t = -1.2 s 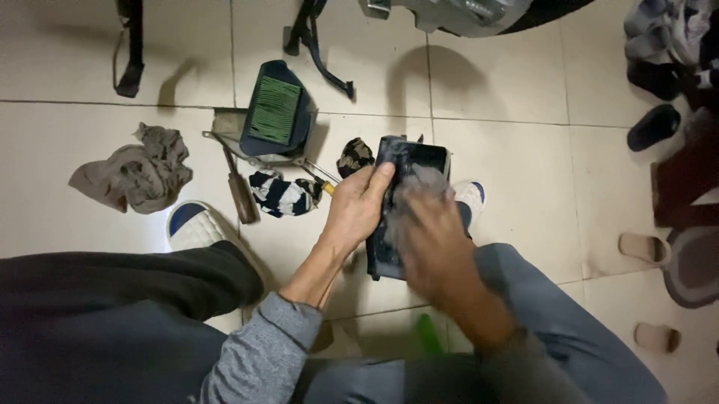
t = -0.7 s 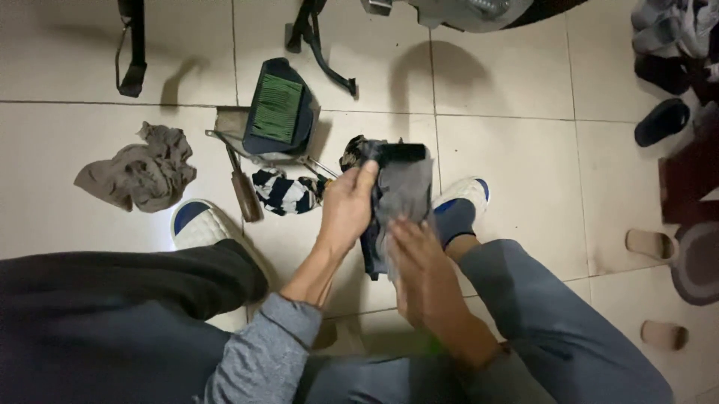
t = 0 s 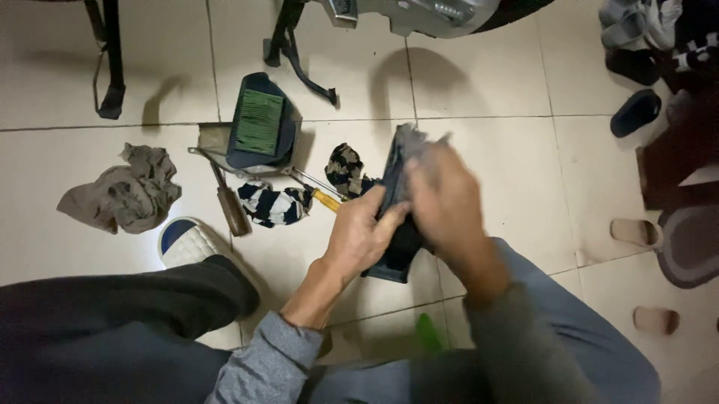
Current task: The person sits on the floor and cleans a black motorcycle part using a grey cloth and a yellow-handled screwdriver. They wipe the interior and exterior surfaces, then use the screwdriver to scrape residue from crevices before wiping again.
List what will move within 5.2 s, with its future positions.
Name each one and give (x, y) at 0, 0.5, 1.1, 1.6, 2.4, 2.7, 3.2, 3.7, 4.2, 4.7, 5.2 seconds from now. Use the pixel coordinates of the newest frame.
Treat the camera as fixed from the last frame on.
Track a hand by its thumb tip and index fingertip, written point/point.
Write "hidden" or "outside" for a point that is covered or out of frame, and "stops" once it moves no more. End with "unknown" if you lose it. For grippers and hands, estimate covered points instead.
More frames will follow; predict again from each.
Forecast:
black plastic motorcycle cover: (398, 213) (404, 210) (413, 211) (441, 210) (424, 200) (426, 205) (405, 180) (384, 172) (384, 173) (395, 173) (403, 173)
grey cleaning cloth: (419, 159) (430, 172) (438, 179) (472, 154) (469, 160) (458, 156) (532, 176) (517, 200) (462, 206) (456, 210) (438, 195)
left hand: (405, 206)/(393, 213) (416, 220)/(401, 223) (418, 226)/(404, 229) (433, 238)/(418, 237) (401, 199)/(399, 203) (402, 200)/(396, 203) (363, 174)/(359, 185) (342, 163)/(339, 179) (350, 166)/(348, 171) (365, 177)/(355, 174) (378, 191)/(368, 184)
right hand: (414, 161)/(421, 163) (429, 183)/(431, 165) (437, 179)/(430, 189) (479, 144)/(473, 138) (458, 175)/(465, 162) (465, 175)/(455, 151) (582, 169)/(568, 160) (577, 200)/(556, 172) (459, 194)/(457, 180) (447, 199)/(450, 178) (431, 212)/(432, 190)

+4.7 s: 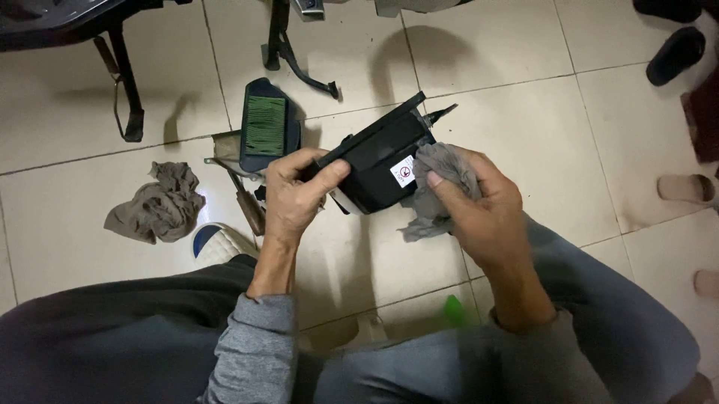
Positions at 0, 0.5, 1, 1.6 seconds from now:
black plastic motorcycle cover: (380, 158) (389, 158) (369, 187) (354, 199)
grey cleaning cloth: (440, 189) (421, 176) (455, 216) (399, 256)
left hand: (349, 166)/(340, 165) (366, 179)/(356, 173) (339, 176)/(330, 168) (335, 161)/(337, 153)
right hand: (428, 179)/(431, 157) (416, 194)/(413, 171) (450, 186)/(457, 158) (403, 226)/(403, 190)

